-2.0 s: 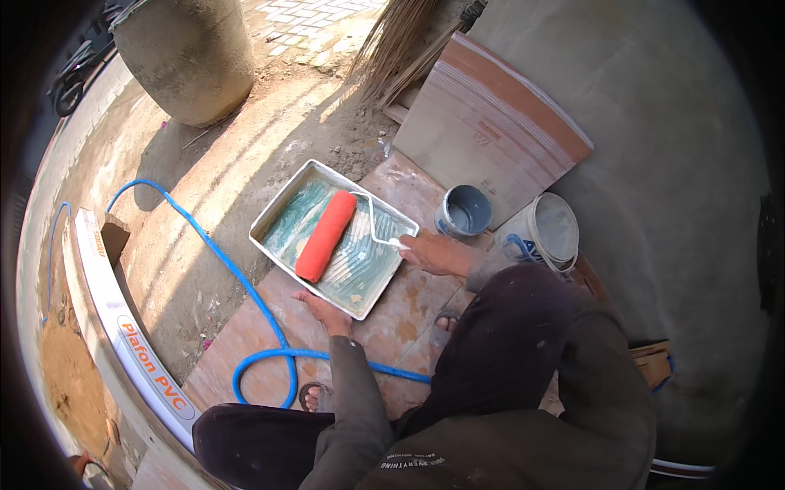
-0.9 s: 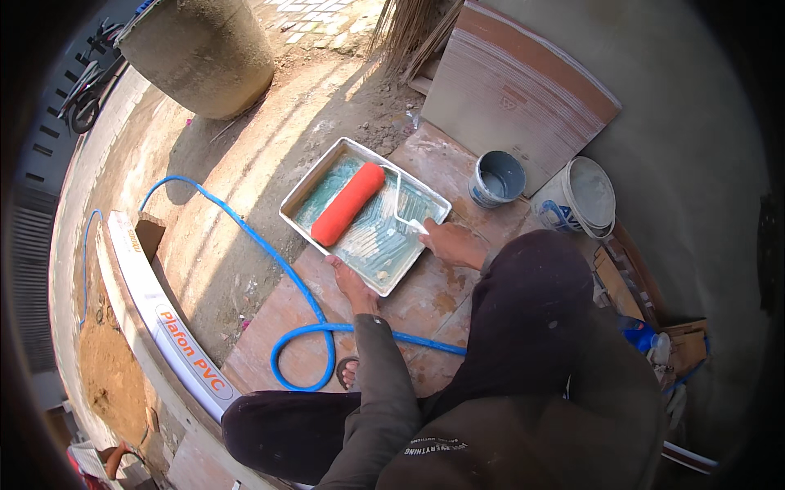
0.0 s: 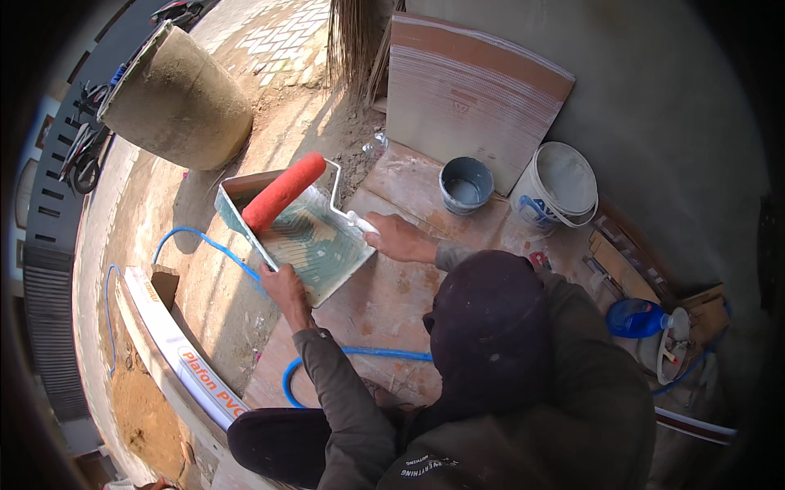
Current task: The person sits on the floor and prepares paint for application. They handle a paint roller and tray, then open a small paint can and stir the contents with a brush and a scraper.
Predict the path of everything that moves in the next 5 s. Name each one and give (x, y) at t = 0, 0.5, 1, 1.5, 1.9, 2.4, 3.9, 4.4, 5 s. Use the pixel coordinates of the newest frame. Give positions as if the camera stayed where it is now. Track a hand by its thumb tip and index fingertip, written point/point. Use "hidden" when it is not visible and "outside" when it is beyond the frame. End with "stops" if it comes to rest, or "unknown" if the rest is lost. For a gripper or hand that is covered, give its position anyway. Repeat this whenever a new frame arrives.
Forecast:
orange paint roller with white handle: (283, 191) (258, 136) (273, 133) (267, 154) (246, 151) (244, 155) (248, 165) (252, 167) (263, 160)
green and white paint tray: (298, 233) (199, 158) (167, 166) (138, 241) (140, 239) (140, 241) (132, 240) (149, 274) (155, 277)
left hand: (286, 266)/(281, 252) (191, 239)/(181, 216) (176, 246)/(156, 220) (149, 280)/(124, 258) (154, 278)/(128, 256) (154, 281)/(128, 261) (153, 300)/(133, 281) (144, 315)/(134, 295) (141, 311)/(133, 293)
right hand: (369, 236)/(373, 227) (372, 160)/(364, 144) (371, 165)/(370, 150) (346, 198)/(349, 205) (336, 198)/(337, 207) (336, 202)/(337, 210) (337, 214)/(337, 220) (332, 225)/(336, 230) (337, 230)/(340, 236)

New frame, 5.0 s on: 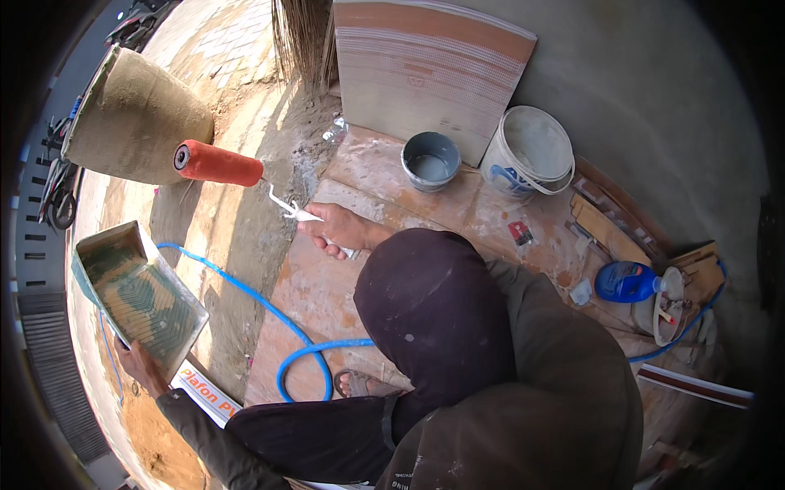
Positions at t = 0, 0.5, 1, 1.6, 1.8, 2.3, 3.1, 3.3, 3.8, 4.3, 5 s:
orange paint roller with white handle: (221, 165) (247, 141) (253, 140) (254, 137) (257, 134) (258, 128) (257, 133) (258, 135) (255, 141) (245, 117) (225, 119)
green and white paint tray: (141, 300) (156, 280) (158, 276) (159, 277) (158, 273) (157, 268) (151, 275) (134, 259) (132, 252) (154, 280) (324, 284)
left hand: (136, 336)/(125, 320) (140, 324)/(130, 306) (141, 322)/(130, 304) (140, 320)/(132, 301) (140, 319)/(132, 299) (140, 312)/(131, 291) (145, 307)/(133, 290) (145, 303)/(130, 284) (140, 292)/(118, 271) (157, 318)/(136, 300) (332, 344)/(327, 336)
right hand: (306, 223)/(311, 228) (323, 211)/(329, 218) (325, 211)/(330, 216) (326, 211)/(331, 216) (330, 210)/(334, 215) (340, 204)/(344, 209) (344, 199)/(344, 204) (344, 199)/(344, 204) (343, 202)/(344, 207) (339, 196)/(336, 202) (317, 191)/(326, 199)

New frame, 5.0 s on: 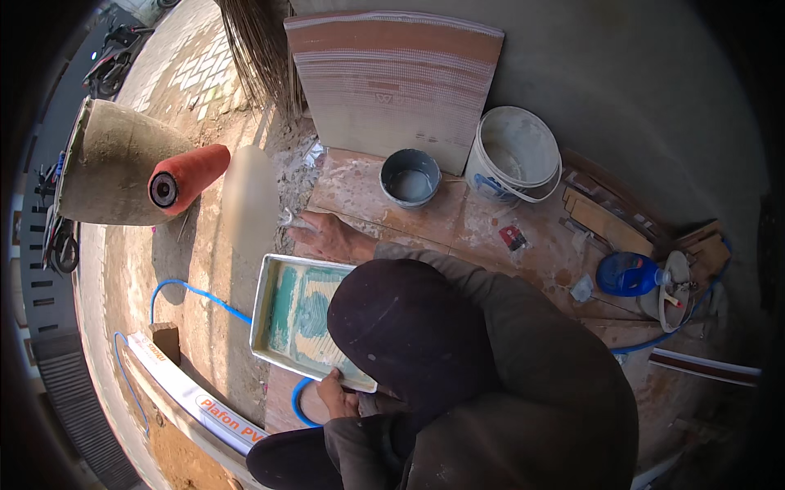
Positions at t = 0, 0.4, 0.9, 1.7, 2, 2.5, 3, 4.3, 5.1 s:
orange paint roller with white handle: (191, 175) (212, 170) (259, 155) (271, 158) (248, 154) (247, 157) (279, 127) (262, 182) (249, 196)
left hand: (332, 370)/(326, 362) (301, 368)/(296, 369) (223, 356)/(217, 348) (202, 346)/(201, 330) (246, 351)/(243, 343) (240, 362)/(232, 355) (240, 364)/(235, 353) (242, 367)/(233, 352) (247, 356)/(237, 342)
right hand: (291, 233)/(302, 237) (299, 228)/(307, 233) (308, 225)/(315, 230) (327, 226)/(338, 234) (329, 228)/(343, 232) (321, 228)/(335, 233) (338, 235)/(349, 240) (337, 247)/(353, 250) (341, 264)/(354, 264)

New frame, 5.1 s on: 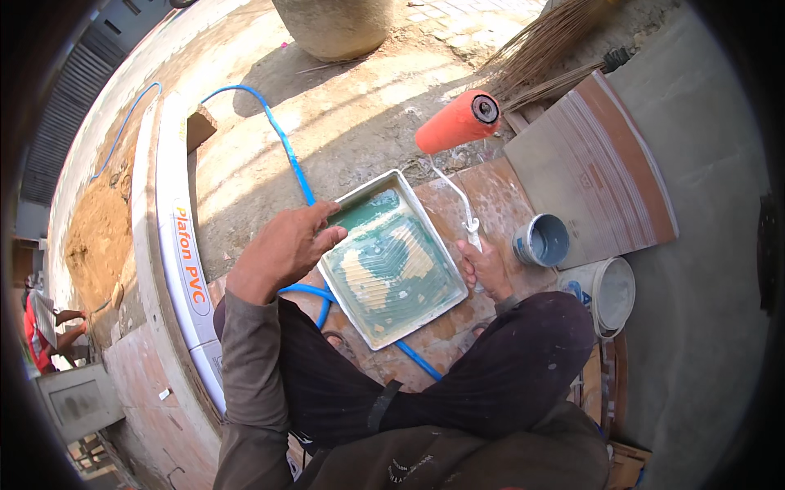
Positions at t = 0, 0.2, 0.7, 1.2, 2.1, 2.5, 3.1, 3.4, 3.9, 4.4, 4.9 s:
orange paint roller with white handle: (454, 124) (458, 126) (439, 137) (399, 161) (399, 159) (412, 154) (410, 152) (409, 151) (464, 125) (470, 124) (471, 123)
left hand: (341, 232)/(332, 208) (345, 231)/(335, 207) (365, 209)/(347, 160) (390, 212)/(373, 148) (385, 205)/(370, 154) (392, 203)/(365, 155) (372, 188)/(360, 178) (369, 187)/(359, 174) (314, 165)/(300, 155) (312, 170)/(295, 157) (312, 172)/(294, 159)
right hand: (461, 242)/(465, 252) (463, 244)/(467, 255) (458, 252)/(462, 260) (454, 261)/(455, 262) (458, 261)/(458, 257) (464, 257)/(465, 248) (464, 254)/(467, 244) (462, 256)/(465, 251) (467, 248)/(468, 263) stops

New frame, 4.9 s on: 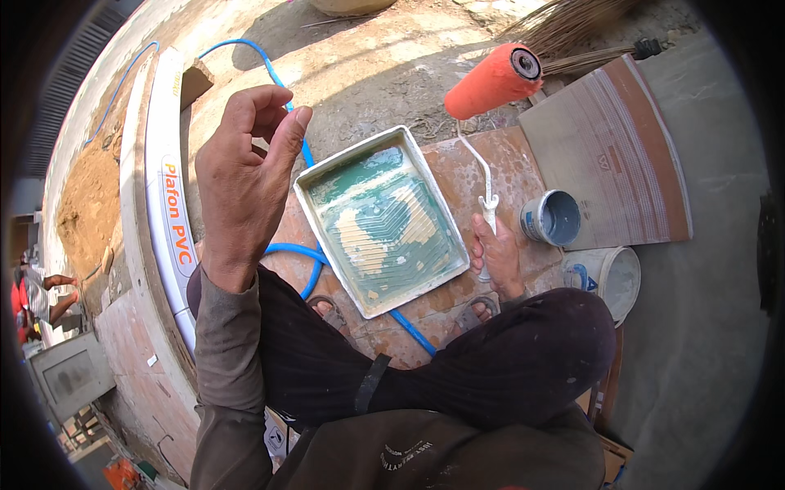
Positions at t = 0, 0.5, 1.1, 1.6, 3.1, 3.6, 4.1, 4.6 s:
orange paint roller with white handle: (491, 83) (492, 84) (549, 86) (505, 82) (500, 31) (490, 43) (481, 98) (399, 194)
left hand: (308, 114)/(288, 99) (310, 115)/(289, 99) (309, 114)/(289, 99) (299, 117)/(282, 105) (497, 78)/(484, 56) (506, 93)/(491, 71) (432, 99)/(419, 73) (400, 61)/(380, 47)
right hand: (478, 215)/(476, 231) (478, 215)/(476, 232) (493, 215)/(491, 228) (492, 198)/(493, 215) (536, 195)/(539, 212) (507, 198)/(504, 207) (490, 216)/(496, 219) (450, 269)/(464, 263)

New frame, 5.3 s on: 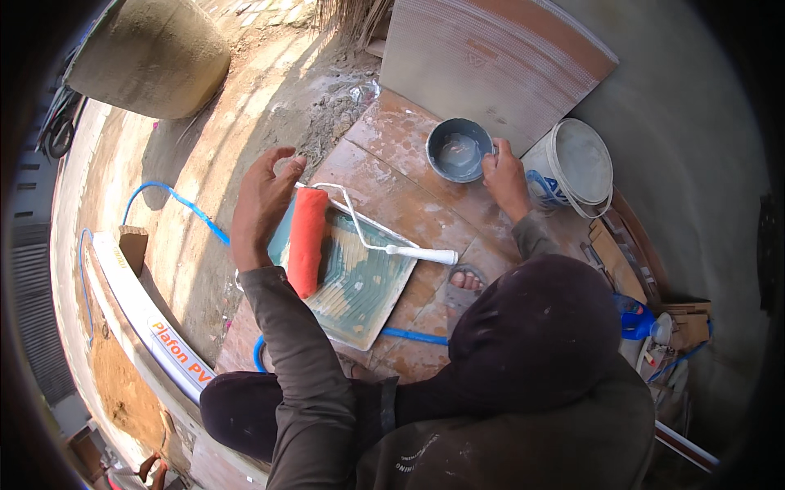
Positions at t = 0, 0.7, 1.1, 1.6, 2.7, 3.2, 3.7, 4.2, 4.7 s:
small blue-gray paint can: (460, 151) (425, 129) (423, 129) (425, 132) (450, 144) (445, 164) (451, 173) (446, 171) (439, 168)
left hand: (301, 158)/(292, 154) (395, 148)/(397, 142) (394, 150)/(396, 145) (398, 155)/(395, 146) (412, 165)/(397, 160) (423, 184)/(413, 181) (429, 191)/(421, 186) (425, 191)/(416, 188) (423, 185)/(414, 185)
right hand: (488, 154)/(492, 142) (462, 131)/(462, 105) (463, 128)/(463, 100) (464, 137)/(463, 103) (477, 130)/(474, 114) (443, 196)/(441, 190) (441, 202)/(442, 203) (436, 199)/(440, 197) (432, 190)/(440, 190)

